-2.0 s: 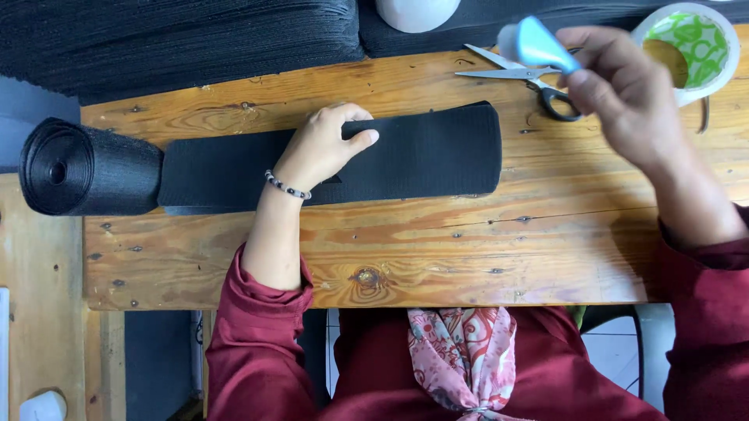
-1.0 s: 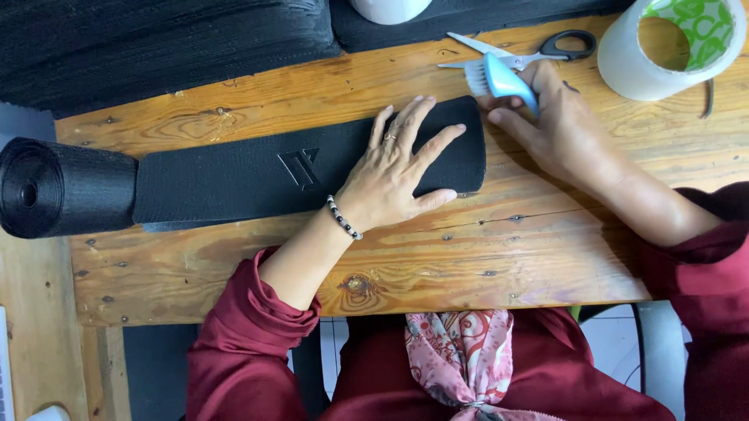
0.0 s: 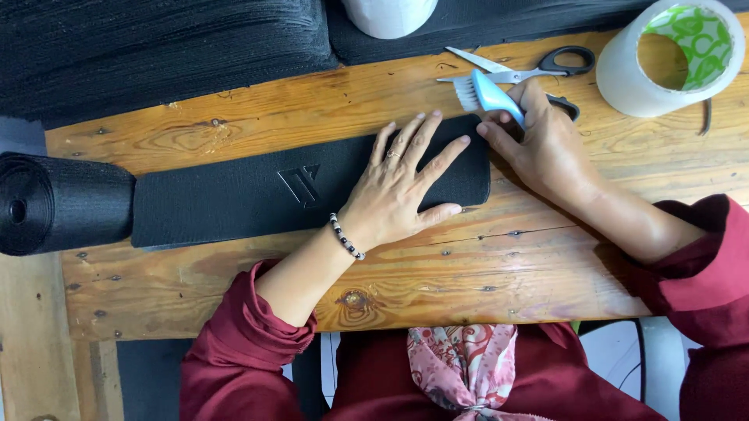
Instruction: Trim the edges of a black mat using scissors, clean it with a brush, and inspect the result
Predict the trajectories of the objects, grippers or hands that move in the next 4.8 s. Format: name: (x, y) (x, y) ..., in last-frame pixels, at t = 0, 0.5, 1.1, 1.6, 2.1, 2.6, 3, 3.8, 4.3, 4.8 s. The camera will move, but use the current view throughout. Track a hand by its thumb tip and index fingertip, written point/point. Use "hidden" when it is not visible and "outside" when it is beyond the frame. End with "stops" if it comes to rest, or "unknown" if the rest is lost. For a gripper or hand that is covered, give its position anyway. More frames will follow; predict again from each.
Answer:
black mat strip with embossed logo: (311, 185) (317, 186) (318, 187) (319, 188) (319, 189) (337, 181) (344, 166) (352, 182) (361, 177) (414, 159)
small light blue brush: (488, 95) (486, 97) (480, 102) (481, 104) (483, 103) (502, 94) (507, 91) hidden hidden hidden
black-handled scissors: (518, 76) (518, 76) (518, 76) (518, 76) (518, 76) (520, 79) (529, 81) (524, 99) stops
left hand: (461, 207)/(465, 140) (464, 209)/(469, 143) (465, 210)/(470, 144) (465, 209)/(470, 143) (464, 213)/(469, 145) (453, 198)/(464, 143) (395, 158)/(383, 116) (398, 171)/(389, 132) (408, 165)/(394, 128) (353, 157)/(338, 140)
right hand: (483, 127)/(508, 116) (487, 130)/(509, 120) (484, 135)/(503, 122) (482, 136)/(504, 121) (482, 136)/(506, 123) (505, 126)/(528, 103) (515, 122)/(543, 100) unknown

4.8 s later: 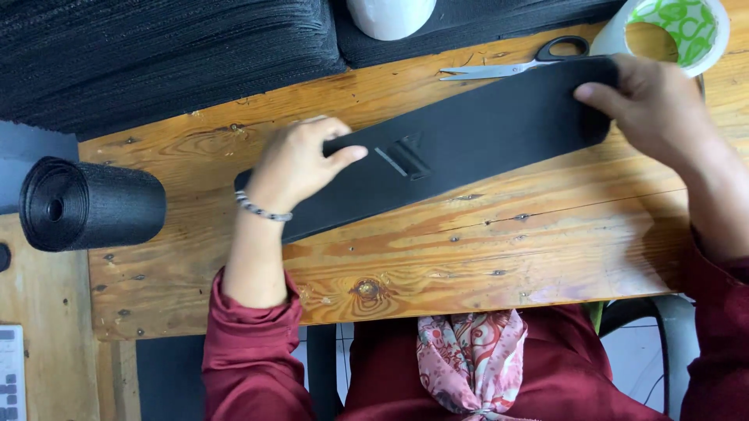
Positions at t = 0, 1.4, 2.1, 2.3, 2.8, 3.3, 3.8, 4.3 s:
black mat strip with embossed logo: (421, 152) (455, 104) (456, 104) (452, 101) (441, 138) (435, 143) (433, 144) (428, 144)
left hand: (363, 151)/(349, 137) (270, 130)/(256, 123) (248, 115)/(244, 110) (241, 113)/(237, 107) (257, 140)/(249, 131) (261, 151)/(256, 137) (256, 147)/(260, 133) (252, 144)/(257, 132)
right hand: (583, 90)/(581, 84) (659, 79)/(669, 64) (663, 78)/(668, 65) (664, 84)/(676, 61) (618, 110)/(610, 98) (615, 103)/(618, 109) (616, 100)/(626, 110) (614, 101)/(618, 96)

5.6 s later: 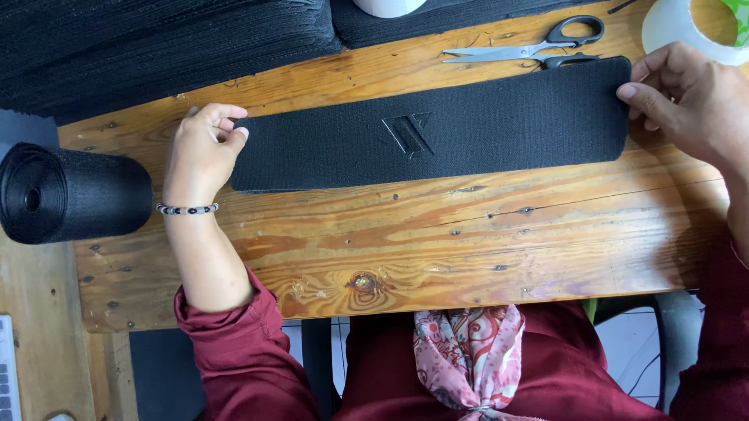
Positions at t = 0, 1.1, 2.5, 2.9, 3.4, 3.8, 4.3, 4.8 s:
left hand: (240, 131)/(247, 117) (246, 133)/(250, 121) (256, 128)/(250, 116) (255, 149)/(251, 124) (249, 149)/(254, 126) (244, 140)/(252, 125) stops
right hand: (622, 88)/(635, 80) (629, 92)/(638, 90) (618, 83)/(635, 87) (620, 88)/(636, 91) (613, 102)/(630, 109) (612, 100)/(628, 108) (621, 94)/(627, 104) (620, 95)/(630, 105)

